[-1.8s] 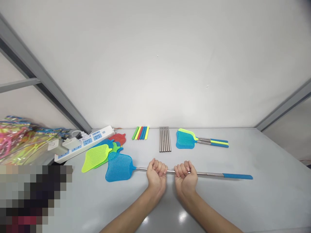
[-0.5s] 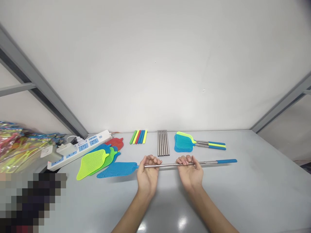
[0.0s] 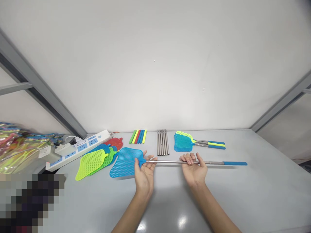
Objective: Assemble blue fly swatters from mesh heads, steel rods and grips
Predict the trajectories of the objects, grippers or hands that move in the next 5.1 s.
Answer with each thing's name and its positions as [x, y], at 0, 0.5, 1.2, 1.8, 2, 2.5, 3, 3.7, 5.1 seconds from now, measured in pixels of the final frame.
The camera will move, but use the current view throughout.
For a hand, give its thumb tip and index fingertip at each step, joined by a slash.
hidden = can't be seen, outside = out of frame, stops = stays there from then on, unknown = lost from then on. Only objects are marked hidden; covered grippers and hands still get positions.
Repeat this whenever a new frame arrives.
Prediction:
blue fly swatter with long steel rod: [175, 162] [175, 162] [175, 162] [174, 161] [175, 161] [177, 167] [176, 167] [177, 168] [176, 170]
left hand: [137, 159]/[145, 152] [140, 159]/[148, 153] [142, 159]/[149, 153] [136, 159]/[143, 153] [139, 159]/[143, 154] [141, 168]/[147, 161] [140, 168]/[146, 161] [140, 169]/[147, 161] [143, 171]/[149, 163]
right hand: [197, 154]/[196, 161] [196, 154]/[196, 161] [193, 153]/[194, 159] [197, 152]/[198, 156] [197, 154]/[199, 160] [200, 155]/[199, 166] [199, 157]/[198, 167] [198, 158]/[197, 169] [195, 159]/[194, 170]

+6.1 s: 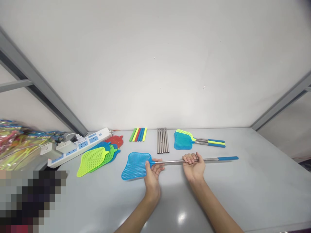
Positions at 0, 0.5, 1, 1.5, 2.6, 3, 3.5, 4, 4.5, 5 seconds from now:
blue fly swatter with long steel rod: [178, 161] [174, 160] [171, 158] [172, 159] [174, 158] [175, 159] [176, 160] [177, 165] [176, 168] [174, 169]
left hand: [149, 161]/[156, 161] [148, 159]/[153, 155] [143, 158]/[149, 154] [144, 159]/[150, 155] [161, 159]/[170, 166] [164, 160]/[166, 155] [165, 164]/[166, 162] [166, 171]/[165, 174] [166, 174]/[165, 180] [164, 173]/[163, 179]
right hand: [196, 153]/[196, 161] [194, 150]/[193, 155] [192, 148]/[193, 153] [192, 148]/[194, 152] [193, 149]/[194, 153] [192, 149]/[192, 152] [195, 150]/[194, 153] [196, 151]/[197, 157] [196, 152]/[197, 163] [193, 153]/[195, 164]

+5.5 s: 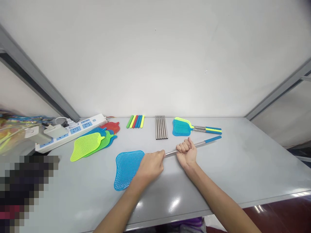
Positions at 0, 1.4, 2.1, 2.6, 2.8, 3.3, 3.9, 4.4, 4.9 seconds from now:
blue fly swatter with long steel rod: [172, 153] [189, 143] [185, 144] [185, 144] [185, 144] [182, 146] [181, 148] [179, 149] [179, 150]
left hand: [163, 156]/[163, 160] [151, 140]/[142, 136] [152, 142]/[143, 139] [151, 140]/[142, 139] [149, 140]/[140, 136] [165, 152]/[164, 154] [164, 154]/[161, 163] stops
right hand: [189, 138]/[189, 148] [207, 131]/[206, 141] [202, 133]/[203, 143] [201, 133]/[202, 142] [201, 133]/[201, 142] [198, 132]/[199, 141] [198, 133]/[197, 144] [197, 134]/[196, 145] [194, 136]/[194, 147]

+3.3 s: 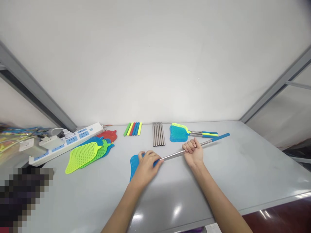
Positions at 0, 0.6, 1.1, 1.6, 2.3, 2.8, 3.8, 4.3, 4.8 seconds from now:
blue fly swatter with long steel rod: [180, 153] [178, 155] [177, 156] [176, 157] [178, 155] [172, 152] [171, 155] [174, 154] [174, 153]
left hand: [163, 160]/[162, 162] [161, 162]/[159, 171] [161, 162]/[159, 172] [162, 163]/[161, 172] [168, 162]/[168, 171] [164, 160]/[161, 166] [162, 163]/[154, 166] [158, 160]/[155, 158] [157, 158]/[156, 158]
right hand: [195, 138]/[196, 147] [195, 140]/[194, 150] [193, 141]/[193, 152] [191, 142]/[191, 153] [193, 138]/[193, 147] [190, 139]/[190, 141] [191, 143]/[192, 146] [194, 144]/[195, 148] [194, 145]/[195, 148]

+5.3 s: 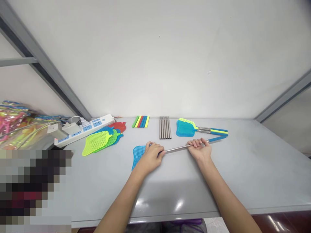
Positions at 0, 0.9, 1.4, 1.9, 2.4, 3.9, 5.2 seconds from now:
left hand: [164, 151]/[164, 156] [164, 153]/[164, 160] [163, 152]/[163, 160] [164, 153]/[164, 160] [167, 150]/[168, 154] [151, 143]/[154, 139] [150, 142]/[154, 139]
right hand: [200, 139]/[202, 144] [201, 138]/[203, 147] [199, 138]/[200, 148] [196, 139]/[198, 149] [198, 135]/[200, 144] [198, 135]/[200, 142] [194, 136]/[198, 144]

